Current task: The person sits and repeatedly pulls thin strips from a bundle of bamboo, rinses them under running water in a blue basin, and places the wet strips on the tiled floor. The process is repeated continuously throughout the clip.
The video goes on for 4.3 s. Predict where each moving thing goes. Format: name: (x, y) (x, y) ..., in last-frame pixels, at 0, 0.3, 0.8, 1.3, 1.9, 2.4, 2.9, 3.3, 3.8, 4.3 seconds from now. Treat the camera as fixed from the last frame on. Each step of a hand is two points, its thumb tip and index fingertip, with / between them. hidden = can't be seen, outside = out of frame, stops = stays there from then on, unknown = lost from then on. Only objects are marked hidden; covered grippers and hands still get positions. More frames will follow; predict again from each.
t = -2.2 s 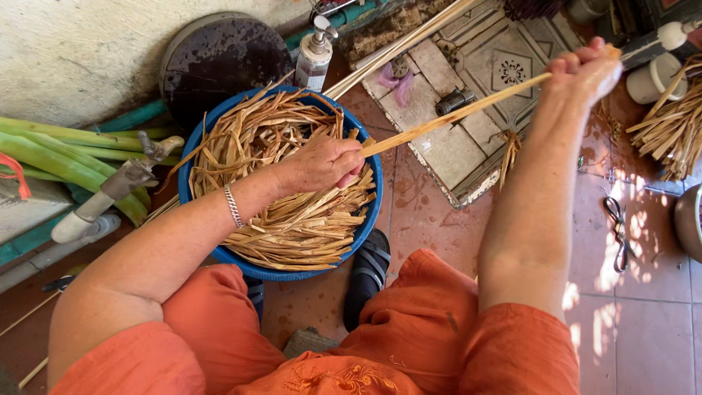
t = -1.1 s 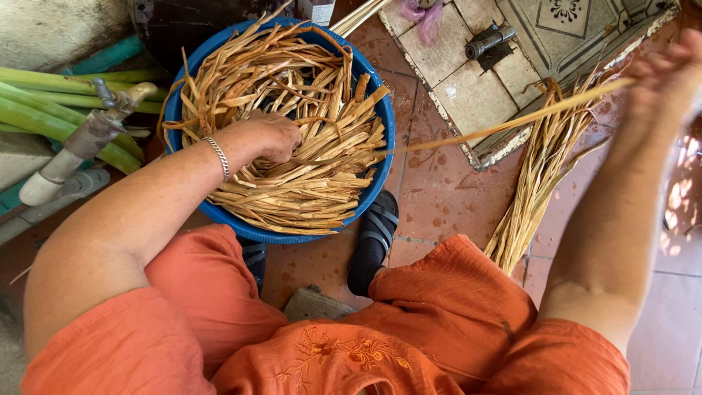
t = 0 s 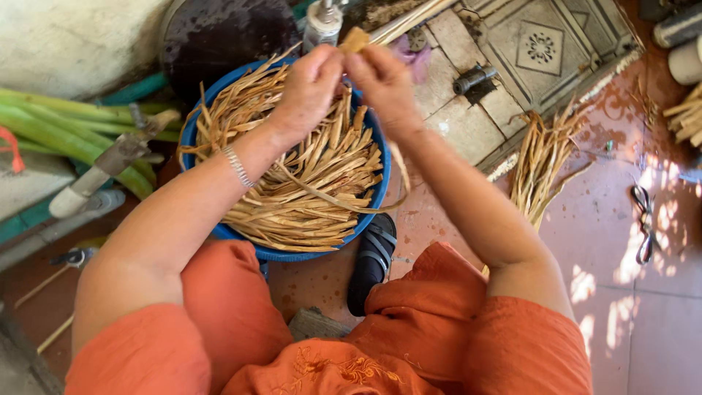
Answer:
bunch of tan strips: (397, 162) outside (332, 99) (416, 102) (481, 145) (493, 147) (508, 150) (417, 130) (391, 138) (394, 145)
long tan strip: (342, 99) (286, 49) (334, 30) (405, 87) (464, 140) hidden hidden hidden hidden hidden
long tan strip: hidden hidden hidden hidden hidden hidden (352, 134) (347, 77) (340, 89) (351, 88)
left hand: (341, 62)/(346, 75) (306, 31)/(314, 33) (336, 55)/(342, 73) (385, 109)/(379, 131) (349, 172)/(338, 185) (305, 181)/(304, 186) (320, 155)/(316, 159) (329, 113)/(332, 121) (325, 120)/(330, 129) (345, 91)/(348, 84)
right hand: (350, 56)/(346, 46) (290, 10)/(283, 2) outside (511, 1)/(500, 11) (645, 92)/(630, 95) unknown

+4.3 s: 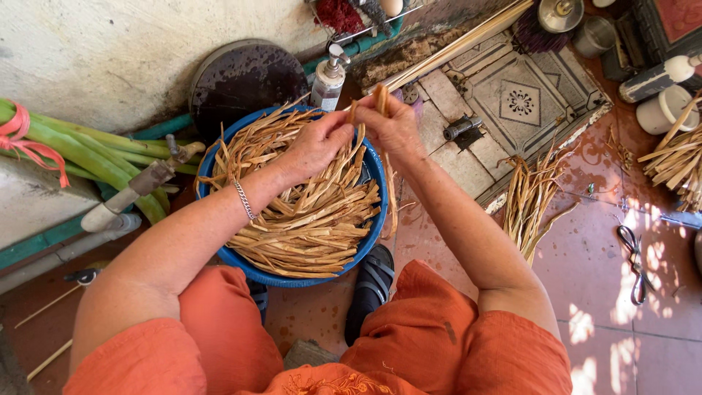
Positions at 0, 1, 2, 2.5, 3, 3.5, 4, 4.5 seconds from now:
bunch of tan strips: (389, 176) (383, 169) (479, 179) (544, 195) (536, 162) (422, 190) (422, 160) (398, 175)
long tan strip: (351, 126) (388, 129) (458, 169) (484, 208) (487, 202) hidden hidden hidden
long tan strip: hidden hidden (359, 146) (359, 146) (357, 143) (378, 133) (390, 146) (374, 121)
left hand: (346, 129)/(349, 123) (374, 151)/(370, 165) (383, 197)/(375, 201) (347, 221)/(335, 225) (352, 150)/(339, 155) (359, 150)/(366, 146) (346, 193)/(351, 185) (378, 123)/(384, 131)
right hand: (357, 109)/(358, 107) (424, 78)/(413, 77) (564, 129)/(558, 130) (647, 175)/(642, 173) (615, 124)/(605, 124) (414, 124)/(402, 136) (422, 97)/(426, 96) (389, 96)/(377, 94)

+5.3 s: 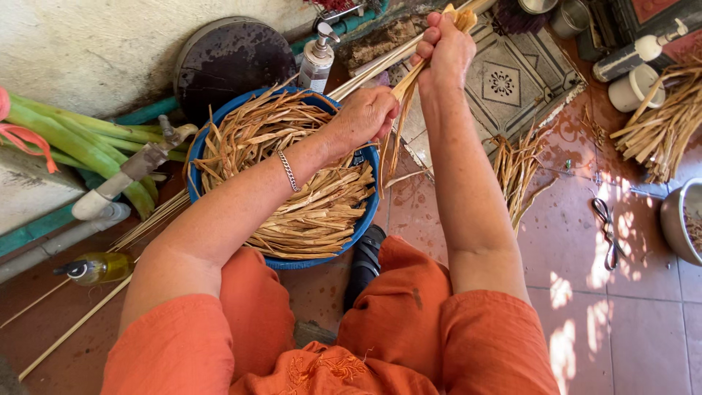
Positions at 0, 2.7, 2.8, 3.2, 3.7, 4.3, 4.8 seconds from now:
bunch of tan strips: (403, 110) (482, 136) (458, 143) (386, 133) (411, 114) (485, 127) (486, 119)
long tan strip: (404, 86) (425, 167) hidden hidden hidden hidden hidden
long tan strip: hidden (348, 144) (351, 130) (358, 115) (404, 90) (440, 139) (421, 135)
left hand: (389, 101)/(389, 122) (337, 152)/(335, 156) (342, 140)/(341, 143) (370, 79)/(375, 92) (374, 117)/(373, 138) (357, 167)/(347, 179) (304, 164)/(307, 158)
right hand: (450, 14)/(436, 19) (543, 69)/(537, 66) (490, 73)/(484, 70) (376, 64)/(359, 66) (460, 36)/(449, 39) (573, 90)/(565, 86) unknown

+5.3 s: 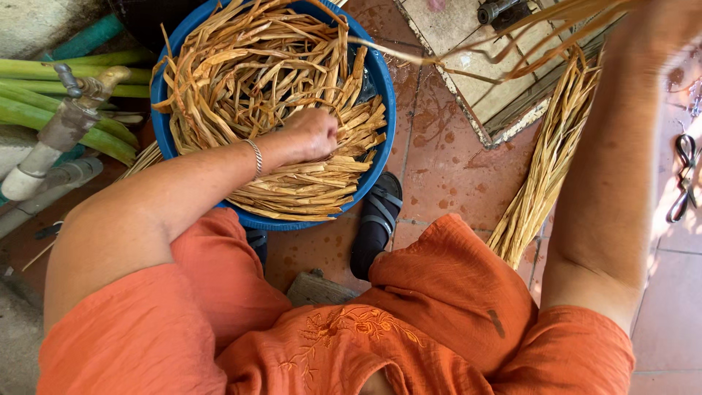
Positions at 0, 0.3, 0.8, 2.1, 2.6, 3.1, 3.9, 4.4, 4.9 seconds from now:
bunch of tan strips: (559, 27) (460, 87) (421, 75) (567, 86) (552, 77) (529, 64) (452, 71) (403, 83) (399, 72)
long tan strip: (342, 129) (360, 71) (385, 10) (517, 67) hidden hidden hidden hidden hidden
long tan strip: hidden (327, 129) (327, 129) (327, 129) (327, 129) (362, 86) (339, 25) (319, 50) (321, 45)
left hand: (325, 145)/(326, 148) (362, 76)/(355, 73) (386, 12)/(386, 30) (381, 124)/(367, 132) (296, 94)/(307, 71) (350, 96)/(347, 95) (312, 25)/(308, 5) (286, 16)/(292, 8) (314, 41)/(311, 38)

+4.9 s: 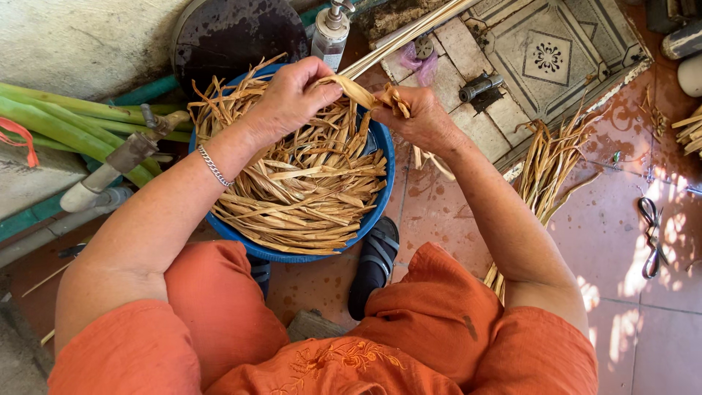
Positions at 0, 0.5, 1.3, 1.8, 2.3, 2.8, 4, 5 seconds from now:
bunch of tan strips: (404, 115) (399, 108) (389, 111) (402, 117) (415, 106) (427, 94) (389, 108) (398, 115)
long tan strip: (351, 89) (362, 109) (366, 110) (367, 77) (373, 78) (434, 55) (362, 113) (357, 102)
left hand: (340, 89)/(337, 88) (348, 114)/(343, 115) (365, 119)/(364, 111) (359, 82)/(363, 68) (374, 65)/(383, 87) (412, 76)/(408, 102) (351, 119)/(352, 113) (343, 100)/(340, 90)
right hand: (374, 114)/(372, 104) (375, 110)/(384, 110) (374, 116)/(383, 113) (382, 74)/(378, 66) (409, 39)/(397, 40) (472, 2)/(454, 16) (376, 113)/(380, 103) (371, 118)/(369, 118)

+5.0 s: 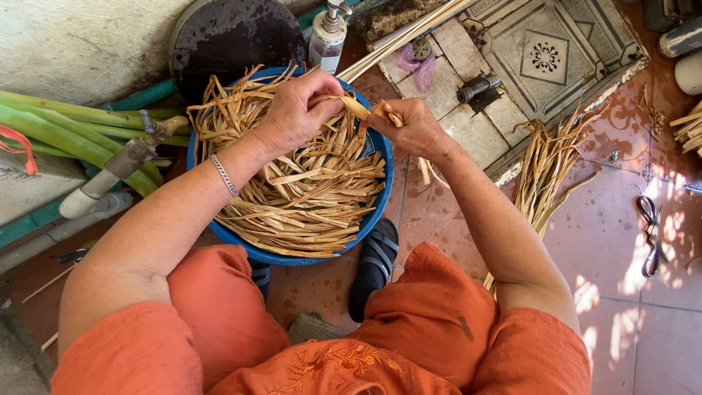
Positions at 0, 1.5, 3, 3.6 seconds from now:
bunch of tan strips: (395, 118) (416, 113) (450, 95) (499, 115)
long tan strip: hidden (362, 80) (440, 94) (468, 137)
left hand: (339, 104)/(337, 95) (353, 102)/(354, 94) (416, 114)/(409, 136) (404, 163)/(394, 176)
right hand: (367, 122)/(365, 122) (417, 56)/(404, 61) (524, 16)/(503, 27) (597, 79)/(589, 76)

